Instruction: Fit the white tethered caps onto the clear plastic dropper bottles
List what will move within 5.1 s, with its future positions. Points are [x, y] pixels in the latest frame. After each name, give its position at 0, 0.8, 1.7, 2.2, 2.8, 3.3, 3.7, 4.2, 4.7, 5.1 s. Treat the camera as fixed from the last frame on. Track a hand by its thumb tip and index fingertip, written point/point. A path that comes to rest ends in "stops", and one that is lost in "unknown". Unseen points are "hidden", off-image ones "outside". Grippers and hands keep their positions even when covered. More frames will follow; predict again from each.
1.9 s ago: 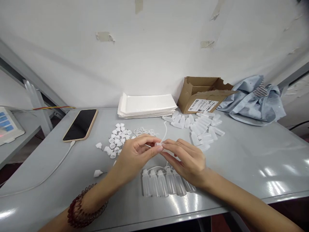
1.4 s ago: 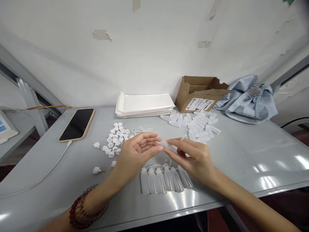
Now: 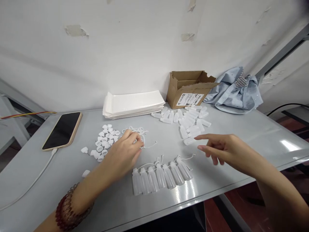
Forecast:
clear plastic dropper bottle: [190, 140] [178, 127] [145, 141] [146, 143] [175, 147] [192, 166] [191, 167] [191, 167] stops
clear plastic dropper bottle: [183, 132] [183, 132] [183, 132] [183, 132] [183, 132] [183, 132] [183, 132] [183, 132] [183, 132] [177, 126]
white plastic cap tether: hidden [141, 126] [139, 126] [144, 125] [173, 130] [185, 148] [186, 149] [187, 149] stops
left hand: [139, 146]/[143, 149] [146, 142]/[144, 138] [146, 145]/[141, 138] [142, 138]/[145, 137] [147, 145]/[151, 138] [143, 137]/[145, 135] [141, 136]/[144, 135] [138, 134]/[140, 134] [140, 135]/[139, 137] [140, 135]/[140, 139]
right hand: [198, 147]/[193, 141] [179, 130]/[178, 124] [150, 145]/[157, 146] [150, 144]/[155, 144] [175, 152]/[170, 142] [192, 165]/[186, 160] [192, 167]/[186, 159] [194, 169]/[188, 156] [192, 129]/[187, 128] [178, 129]/[177, 127]

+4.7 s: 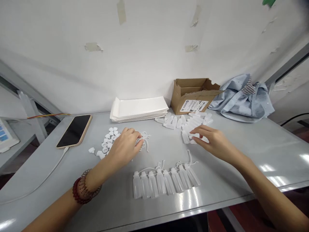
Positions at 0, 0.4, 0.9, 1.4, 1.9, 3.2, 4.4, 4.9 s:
clear plastic dropper bottle: [185, 137] [179, 132] [161, 137] [163, 134] [154, 139] [159, 156] [197, 166] [198, 174]
white plastic cap tether: hidden [139, 138] [135, 123] [134, 120] [146, 137] [167, 147] hidden hidden
left hand: [142, 139]/[141, 141] [143, 139]/[142, 143] [134, 126]/[134, 127] [130, 124]/[130, 122] [144, 140]/[146, 140] [152, 149]/[155, 151] [153, 143]/[156, 146] [150, 140]/[153, 142]
right hand: [194, 136]/[189, 134] [180, 135]/[179, 133] [154, 138]/[154, 136] [158, 136]/[156, 134] [155, 146]/[152, 132] [155, 142]/[150, 145] [195, 166]/[193, 161] [198, 170]/[190, 167]

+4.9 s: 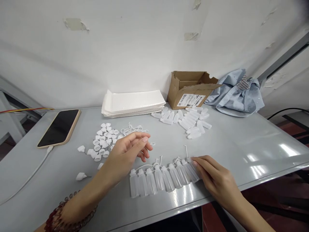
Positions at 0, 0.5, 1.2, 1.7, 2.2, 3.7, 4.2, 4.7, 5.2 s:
clear plastic dropper bottle: [195, 135] [195, 135] [196, 136] [159, 134] [153, 148] [123, 179] [127, 187] stops
white plastic cap tether: hidden hidden [150, 140] [143, 133] [144, 146] hidden [122, 170] [113, 175] [113, 175]
left hand: [148, 136]/[151, 138] [142, 132]/[145, 133] [151, 141]/[153, 145] [144, 135]/[144, 126] [148, 147]/[153, 146] [124, 186]/[128, 164] [129, 201]/[131, 177] [101, 168]/[108, 163] [102, 166]/[106, 161]
right hand: [197, 164]/[189, 162] [199, 164]/[194, 163] [195, 138]/[189, 136] [157, 139]/[155, 131] [152, 152]/[145, 143] [148, 141]/[152, 138] [163, 125]/[164, 125] [172, 116]/[172, 118] [168, 121]/[166, 122]

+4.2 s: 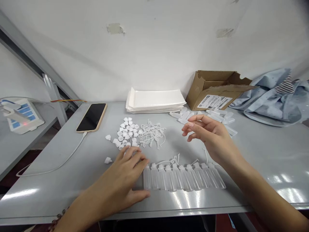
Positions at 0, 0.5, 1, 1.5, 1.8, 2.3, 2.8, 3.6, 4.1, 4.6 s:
clear plastic dropper bottle: hidden [186, 121] [185, 121] [186, 126] [173, 140] [173, 141] [173, 143] [172, 147] [169, 148] [171, 157]
white plastic cap tether: [143, 161] [137, 162] stops
white plastic cap tether: hidden hidden hidden [152, 138] [160, 137] [141, 121] [166, 137] [167, 133] [165, 135] [165, 144]
left hand: [148, 191]/[150, 170] [125, 156]/[129, 153] [126, 154]/[128, 151] [149, 140]/[148, 147] [161, 138]/[159, 142] [149, 131]/[147, 136] [167, 141]/[166, 143] [170, 149]/[169, 143] [171, 155]/[166, 145] [170, 151]/[173, 153]
right hand: [188, 124]/[187, 124] [194, 117]/[193, 118] [188, 122]/[185, 122] [186, 128]/[184, 125] [174, 146]/[171, 140] [174, 146]/[172, 140] [171, 149]/[169, 141] [173, 151]/[169, 143] [170, 153]/[166, 149] [172, 156]/[163, 157]

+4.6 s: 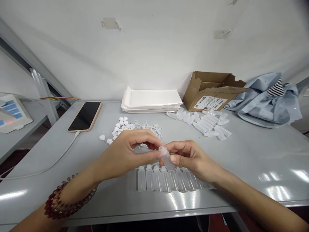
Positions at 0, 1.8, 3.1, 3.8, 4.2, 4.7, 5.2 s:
clear plastic dropper bottle: [167, 159] [131, 182] [134, 186] [134, 180] stops
white plastic cap tether: [160, 146] hidden hidden hidden hidden [124, 167] [124, 167]
right hand: [167, 158]/[159, 159] [173, 133]/[172, 128] [176, 129]/[175, 128] [178, 128]/[177, 127] [189, 118]/[186, 117] [177, 117]/[174, 113] [175, 120]/[173, 118]

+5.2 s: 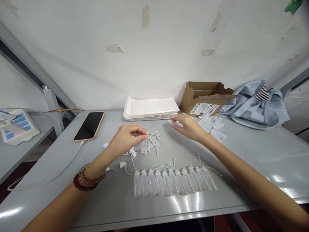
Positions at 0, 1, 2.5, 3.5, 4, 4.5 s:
clear plastic dropper bottle: [175, 122] [166, 146] [163, 146] [164, 158] [126, 184] [128, 186]
white plastic cap tether: [146, 134] [159, 144] [167, 135] [156, 148] [115, 183] [115, 185]
left hand: [149, 135]/[148, 137] [158, 145]/[162, 143] [161, 141]/[160, 142] [160, 152]/[160, 151] [132, 176]/[128, 178] [131, 172]/[129, 179]
right hand: [173, 126]/[171, 124] [167, 150]/[164, 141] [162, 149]/[163, 146] [164, 151]/[159, 154] [170, 143]/[168, 141] [172, 142]/[169, 140]

